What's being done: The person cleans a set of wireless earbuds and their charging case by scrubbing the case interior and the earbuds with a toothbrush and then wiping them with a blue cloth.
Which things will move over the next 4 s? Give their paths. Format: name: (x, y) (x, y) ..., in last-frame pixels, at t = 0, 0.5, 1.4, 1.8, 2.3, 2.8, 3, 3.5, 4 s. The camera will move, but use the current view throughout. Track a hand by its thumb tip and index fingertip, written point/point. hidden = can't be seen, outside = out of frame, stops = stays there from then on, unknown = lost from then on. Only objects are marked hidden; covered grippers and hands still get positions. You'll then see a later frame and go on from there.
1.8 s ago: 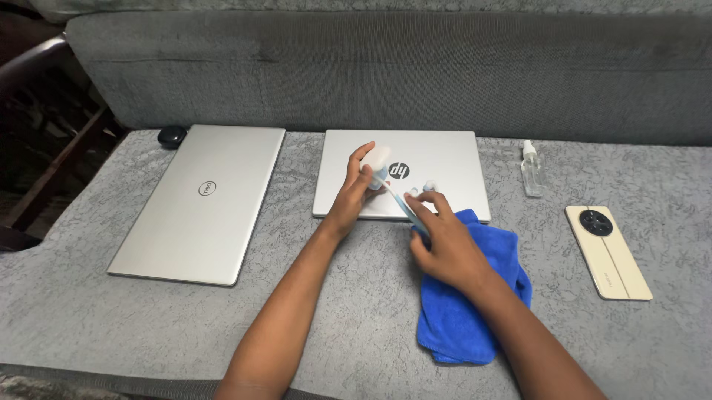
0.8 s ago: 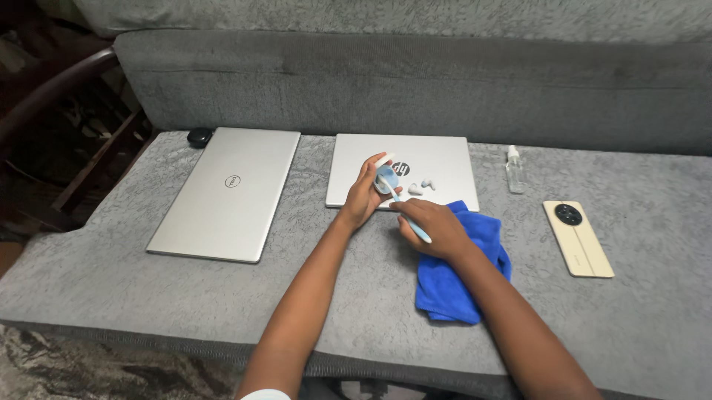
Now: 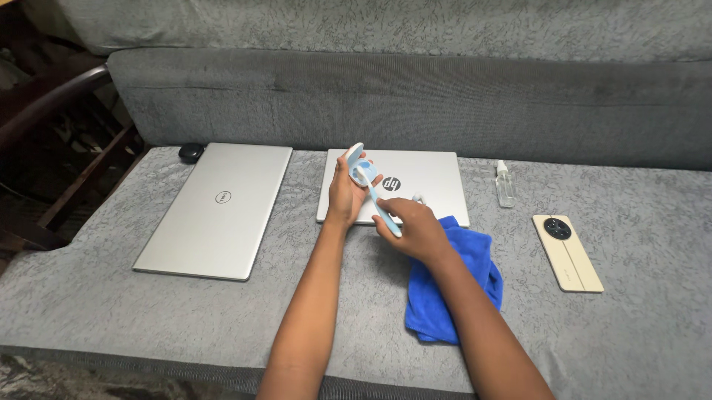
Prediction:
light blue and white toothbrush: (379, 207) (377, 203) (379, 199) (387, 195) (412, 188) (406, 184) (400, 185) (387, 181) (393, 185)
left hand: (339, 160)/(357, 149) (348, 160)/(360, 149) (344, 159)/(358, 149) (339, 157)/(359, 149) (343, 156)/(366, 167) (352, 157)/(359, 160) (359, 161)/(354, 155) (343, 159)/(352, 144) (355, 162)/(362, 144)
right hand: (377, 221)/(379, 205) (376, 218)/(380, 205) (384, 216)/(378, 200) (392, 203)/(387, 196) (418, 198)/(414, 179) (421, 196)/(419, 184) (412, 197)/(412, 185) (403, 206)/(396, 185) (406, 205)/(395, 183)

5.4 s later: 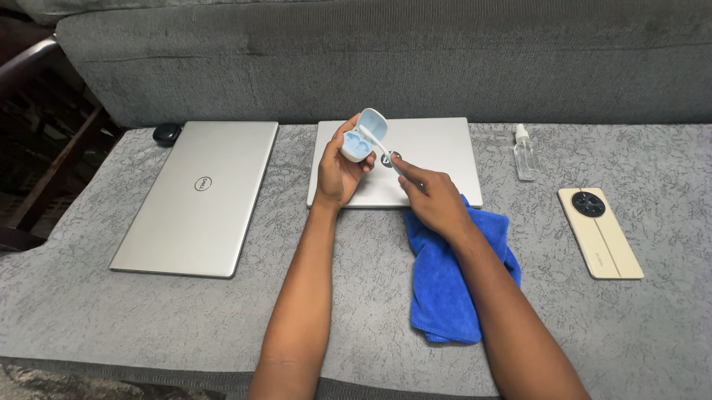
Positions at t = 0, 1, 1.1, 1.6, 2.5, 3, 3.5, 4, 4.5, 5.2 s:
right hand: (400, 179)/(391, 154) (410, 170)/(400, 151) (410, 171)/(402, 147) (418, 177)/(402, 150) (412, 179)/(401, 154) (412, 182)/(398, 156) (415, 179)/(393, 152) (413, 178)/(398, 152) (408, 180)/(397, 155) (401, 181)/(393, 154)

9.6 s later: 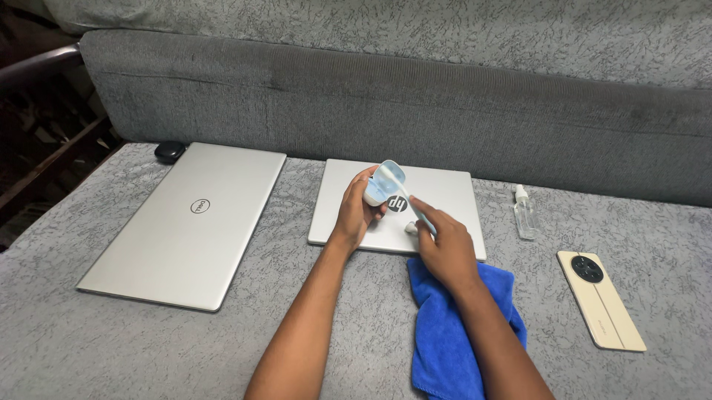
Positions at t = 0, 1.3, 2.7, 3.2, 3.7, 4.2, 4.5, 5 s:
white and light blue earbud charging case: (383, 184) (384, 184) (413, 174) (478, 232) (387, 180) (401, 184) (399, 175) (355, 170)
light blue and white toothbrush: (412, 203) (408, 208) (399, 206) (392, 210) (386, 214) (394, 215) (393, 214) (355, 209)
cream smartphone with round black camera: (601, 300) (601, 300) (578, 286) (559, 259) (554, 255) (614, 250) (599, 276) (590, 275)
left hand: (363, 177)/(384, 169) (365, 177)/(385, 168) (413, 186)/(414, 167) (477, 237)/(465, 216) (356, 161)/(397, 176) (378, 166)/(399, 184) (368, 171)/(401, 164) (333, 174)/(366, 163)
right hand: (422, 224)/(411, 197) (423, 228)/(413, 206) (549, 271)/(582, 261) (576, 236)/(552, 239) (580, 237)/(536, 224) (602, 252)/(612, 253) (572, 257)/(598, 254) (560, 267)/(588, 252)

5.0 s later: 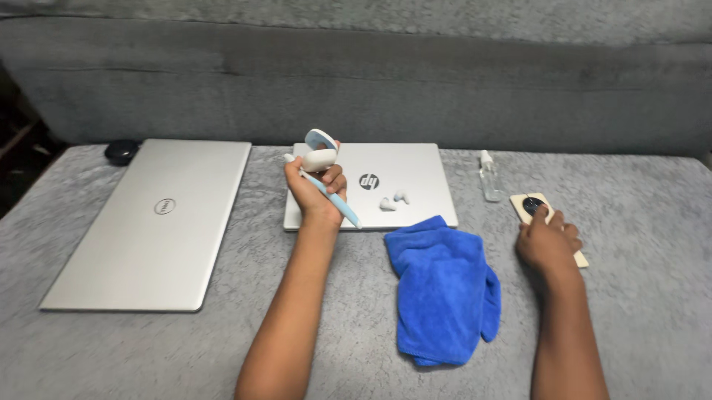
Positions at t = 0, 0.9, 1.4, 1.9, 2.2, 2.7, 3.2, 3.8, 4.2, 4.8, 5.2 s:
white and light blue earbud charging case: (320, 151) (365, 155) (386, 164) (383, 157) (382, 157) (381, 159) (381, 158) (379, 158) (385, 159) (413, 195) (417, 198)
light blue and white toothbrush: (325, 191) (347, 195) (363, 202) (362, 200) (360, 202) (360, 202) (360, 200) (359, 200) (363, 200) (408, 185) (413, 192)
blue microfiber cloth: (443, 291) (492, 268) (480, 276) (477, 279) (477, 281) (487, 297) (476, 289) (476, 289) (478, 301) (458, 259) (456, 262)
small clear spray bottle: (488, 177) (488, 177) (488, 177) (488, 177) (488, 177) (488, 177) (497, 158) (498, 164) stops
left hand: (299, 157)/(332, 143) (343, 164)/(368, 138) (376, 175)/(388, 147) (391, 177)/(377, 140) (389, 175)/(374, 140) (381, 176)/(377, 141) (382, 176)/(377, 141) (387, 182)/(374, 140) (391, 185)/(372, 135) (421, 218)/(416, 168) (422, 225)/(425, 168)
right hand: (523, 226)/(546, 209) (492, 250)/(469, 207) (460, 250)/(465, 224) (449, 234)/(478, 186) (454, 263)/(467, 215) (474, 241)/(474, 225) (488, 176)/(504, 169) (481, 177)/(513, 167) (451, 257)/(459, 235) (437, 219)/(428, 188) (430, 221)/(422, 195)

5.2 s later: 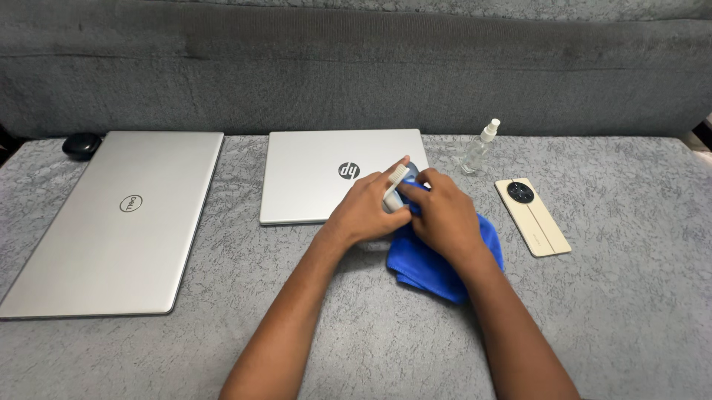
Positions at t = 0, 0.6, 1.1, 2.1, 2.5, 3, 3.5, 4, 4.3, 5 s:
white and light blue earbud charging case: (398, 187) (401, 190) (401, 196) (376, 160) (389, 163) (367, 139) (305, 128) (308, 151) (323, 165) (330, 159)
light blue and white toothbrush: (394, 180) (398, 180) (402, 187) (341, 192) (351, 198) (359, 187) (358, 247) stops
blue microfiber cloth: (439, 251) (440, 249) (440, 249) (477, 278) (464, 275) (474, 271) stops
left hand: (404, 215)/(405, 154) (404, 217)/(408, 159) (401, 225)/(406, 168) (373, 185)/(371, 136) (391, 198)/(383, 131) (379, 159)/(343, 121) (313, 144)/(285, 103) (319, 153)/(290, 134) (312, 148)/(301, 154) (320, 154)/(316, 141)
right hand: (413, 209)/(403, 183) (419, 205)/(412, 185) (412, 213)/(404, 196) (450, 220)/(443, 209) (435, 190)/(442, 186) (357, 244)/(370, 219) (387, 262)/(378, 252) (377, 267)/(383, 254) stops

